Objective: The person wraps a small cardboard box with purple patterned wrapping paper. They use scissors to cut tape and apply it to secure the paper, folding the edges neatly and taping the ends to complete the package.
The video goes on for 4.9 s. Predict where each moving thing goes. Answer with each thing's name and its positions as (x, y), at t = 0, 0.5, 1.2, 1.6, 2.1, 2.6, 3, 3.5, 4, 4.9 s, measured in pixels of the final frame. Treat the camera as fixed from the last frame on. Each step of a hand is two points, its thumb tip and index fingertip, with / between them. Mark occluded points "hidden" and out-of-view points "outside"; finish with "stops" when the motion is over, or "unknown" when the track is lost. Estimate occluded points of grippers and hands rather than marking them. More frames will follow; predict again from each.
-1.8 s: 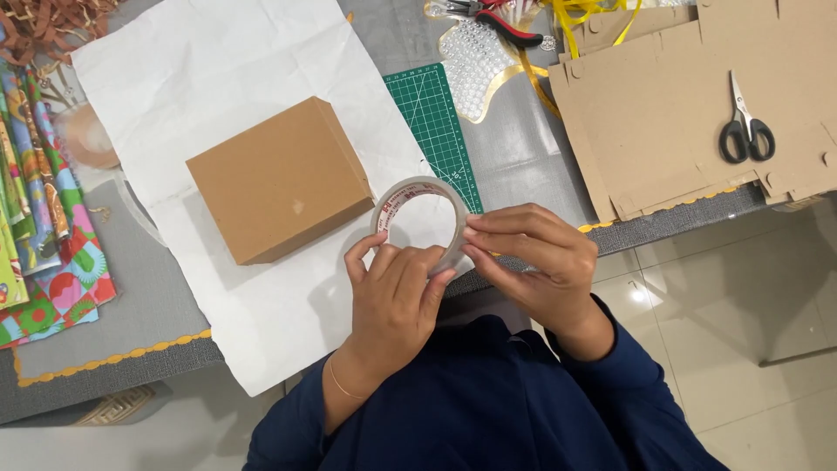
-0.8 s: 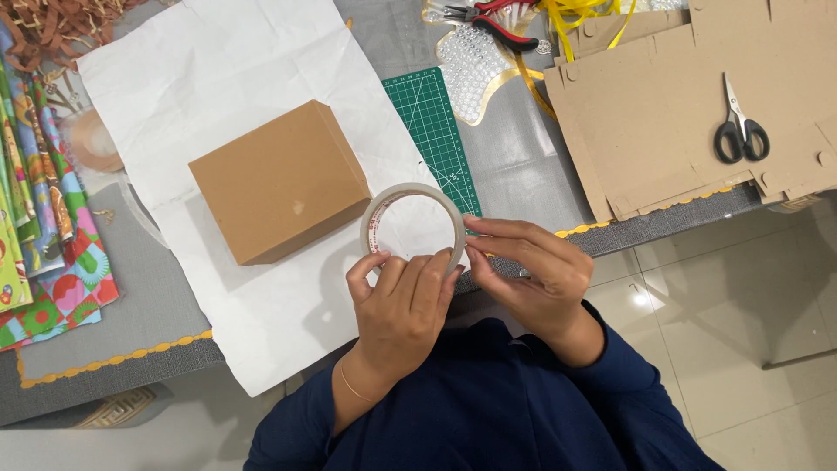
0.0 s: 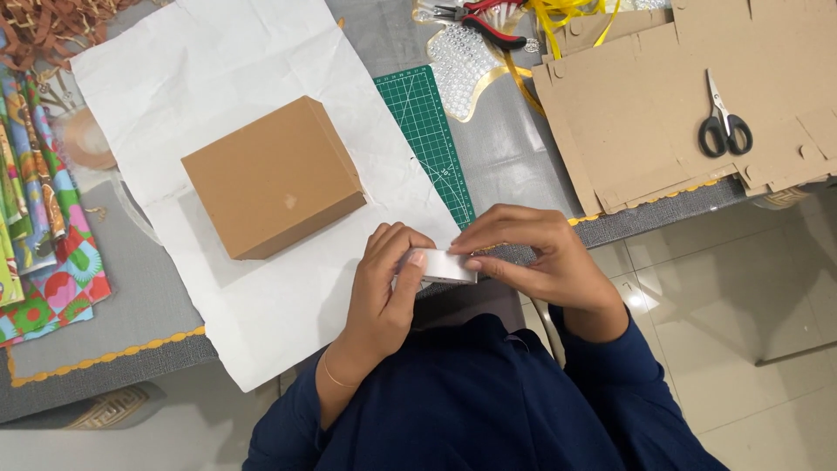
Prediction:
clear tape roll: (442, 267) (452, 276) (446, 264) (445, 252) (445, 256) (448, 258) (448, 258) (450, 255) (452, 250) (595, 141)
black-handled scissors: (722, 120) (722, 120) (722, 120) (716, 118) (514, 243) (511, 238) (511, 240) (639, 128) stops
small piece of clear tape: hidden hidden hidden hidden hidden hidden hidden (446, 216) (432, 210) (410, 268)
left hand: (415, 251)/(437, 267) (409, 227)/(445, 231) (451, 245)/(452, 241) (461, 256)/(450, 219) (462, 262)/(447, 237) (466, 271)/(450, 245) (466, 272)/(446, 236) (471, 268)/(442, 214) (463, 279)/(418, 219) (421, 319)/(405, 269)
right hand: (467, 262)/(454, 253) (483, 233)/(479, 245) (647, 146)/(676, 122) (719, 134)/(737, 119) (540, 264)/(510, 224) (530, 258)/(511, 222) (531, 254)/(513, 224) (664, 148)/(650, 140) (479, 231)/(445, 208) (416, 266)/(416, 266)

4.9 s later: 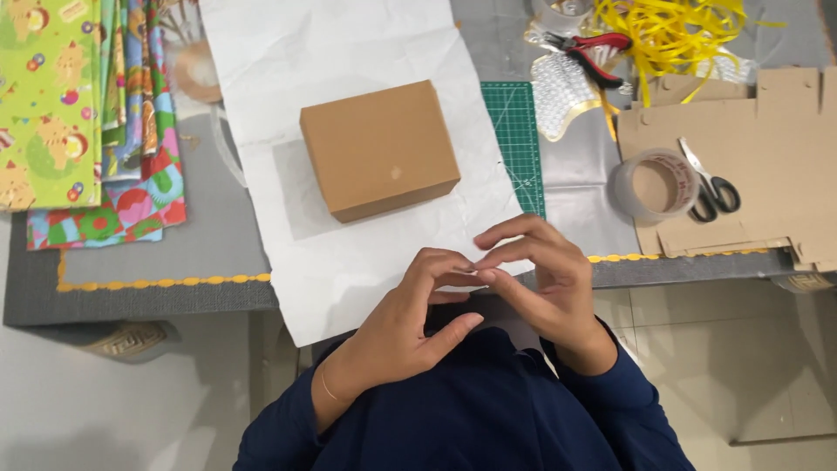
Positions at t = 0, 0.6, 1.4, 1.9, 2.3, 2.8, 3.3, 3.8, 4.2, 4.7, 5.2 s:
purple patterned wrapping paper with white back: (366, 137) (356, 133) (352, 113) (345, 120) (348, 114) (346, 107) (349, 111) (368, 124) (378, 125) (365, 171) (390, 171)
small piece of clear tape: (469, 270) (439, 246) (385, 159) (385, 159) (377, 161) (385, 163) (395, 170) (395, 170) (395, 170) hidden hidden
left hand: (477, 319)/(472, 269) (337, 277)/(349, 279) (342, 201)/(355, 169) (422, 233)/(418, 186) (405, 214)/(419, 181) (394, 209)/(423, 178) (401, 212)/(423, 180) (427, 222)/(411, 186) (430, 222)/(410, 183) (416, 207)/(408, 172) (379, 239)/(389, 228)
right hand: (481, 267)/(480, 268) (473, 265)/(446, 253) (446, 150)/(418, 84) (437, 133)/(430, 63) (383, 148)/(377, 149) (385, 147)/(382, 142) (389, 140)/(378, 93) (391, 13)/(380, 14) outside (469, 97)/(453, 124) (433, 215)/(424, 210)

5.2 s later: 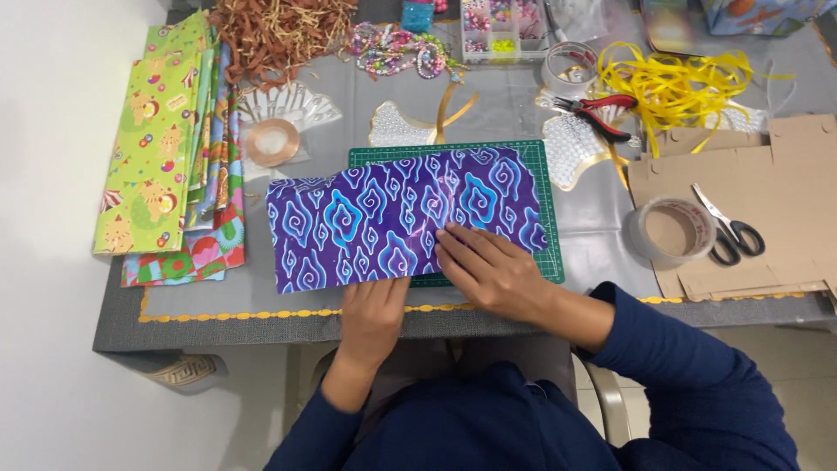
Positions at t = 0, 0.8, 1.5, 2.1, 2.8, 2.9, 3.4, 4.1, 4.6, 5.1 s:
purple patterned wrapping paper with white back: (405, 217) (401, 221) (407, 221) (434, 231) (466, 157) (480, 178) (490, 171) (490, 179) (462, 210) (476, 203)
left hand: (399, 278)/(408, 269) (403, 232)/(404, 160) (414, 239)/(414, 167) (427, 229)/(422, 158) (441, 223)/(406, 184) (440, 224)/(432, 193) (455, 215)/(443, 202) (447, 189)/(425, 188) (450, 136)/(432, 106) (504, 276)/(508, 207)
right hand: (444, 255)/(437, 251) (459, 283)/(460, 277) (493, 152)/(489, 137) (485, 253)/(463, 240) (516, 202)/(475, 152) (511, 220)/(464, 176) (517, 231)/(532, 222) (524, 208)/(543, 210) (499, 203)/(517, 209) (507, 237)/(512, 253)

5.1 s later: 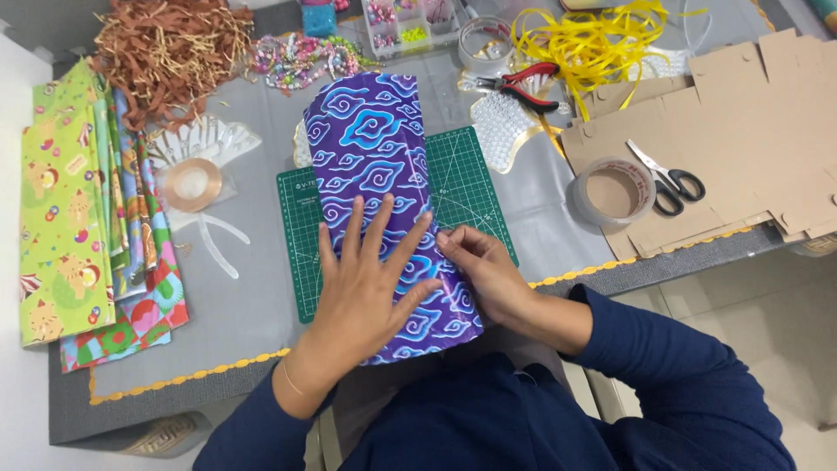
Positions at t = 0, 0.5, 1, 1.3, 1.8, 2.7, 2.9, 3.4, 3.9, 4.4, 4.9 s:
clear tape roll: (613, 194) (613, 194) (613, 194) (613, 194) (613, 194) (578, 208) (537, 234) (496, 243) (488, 247) (459, 271) (465, 271)
purple patterned wrapping paper with white back: (388, 220) (378, 219) (373, 220) (374, 220) (386, 218) (322, 211) stops
left hand: (439, 284)/(428, 215) (442, 287)/(436, 223) (444, 284)/(432, 238) (449, 282)/(411, 212) (413, 305)/(421, 243) (428, 301)/(419, 296) (481, 295)/(474, 248) (489, 288)/(473, 244) (483, 287)/(496, 274) (435, 245)/(437, 215) (440, 249)/(447, 217)
right hand: (441, 239)/(449, 255) (437, 203)/(442, 201) (402, 148)/(429, 169) (412, 200)/(433, 221) (408, 296)/(410, 287) (594, 242)/(591, 230) (555, 269)/(548, 264) (507, 285)/(503, 276) (508, 284)/(501, 273) (483, 305)/(470, 287) (482, 298)/(468, 280)

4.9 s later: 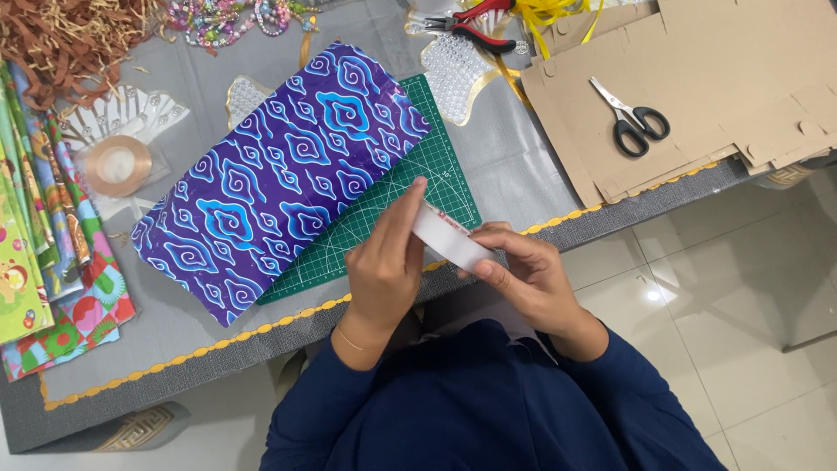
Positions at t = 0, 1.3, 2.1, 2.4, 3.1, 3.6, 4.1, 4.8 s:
clear tape roll: (451, 239) (473, 254) stops
black-handled scissors: (630, 118) (630, 118) (630, 118) (615, 124) (527, 236) (525, 230) (581, 184) (604, 149)
left hand: (422, 217)/(427, 181) (447, 231)/(462, 203) (474, 218)/(469, 221) (479, 243)/(464, 223) (492, 263)/(466, 223) (495, 266)/(468, 224) (493, 269)/(460, 220) (484, 266)/(464, 218)
right hand: (471, 265)/(454, 247) (509, 224)/(499, 242) (591, 179)/(639, 134) (627, 144)/(636, 128) (548, 261)/(536, 221) (547, 253)/(533, 222) (579, 204)/(580, 161) (476, 217)/(476, 203)

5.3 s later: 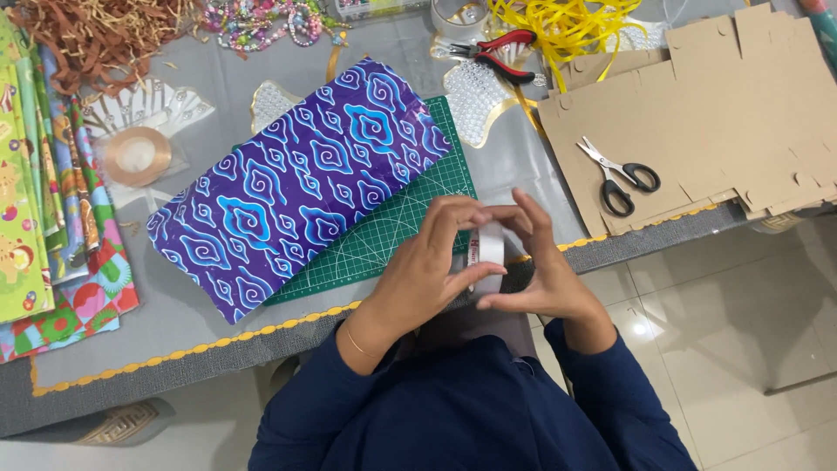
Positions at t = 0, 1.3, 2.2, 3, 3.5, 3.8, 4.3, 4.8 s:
clear tape roll: (485, 258) (568, 155) stops
purple patterned wrapping paper with white back: (299, 188) (281, 184) (297, 186) (308, 189) (299, 194) (287, 191) (287, 182) (297, 179)
small piece of clear tape: (487, 217) (330, 220) (332, 212) (329, 166) (327, 157) (319, 154) (315, 170) (327, 175)
left hand: (497, 271)/(481, 217) (320, 218)/(321, 222) (288, 144)/(286, 153) (376, 254)/(272, 142) (331, 222)/(313, 181) (319, 216)/(313, 185) (315, 209)/(313, 184) (318, 206)/(316, 180)
right hand: (473, 312)/(518, 185) (346, 205)/(330, 228) (340, 215)/(332, 217) (338, 162)/(314, 134) (354, 174)/(315, 142) (326, 150)/(329, 155) (323, 170)/(337, 170) (338, 174)/(343, 166)

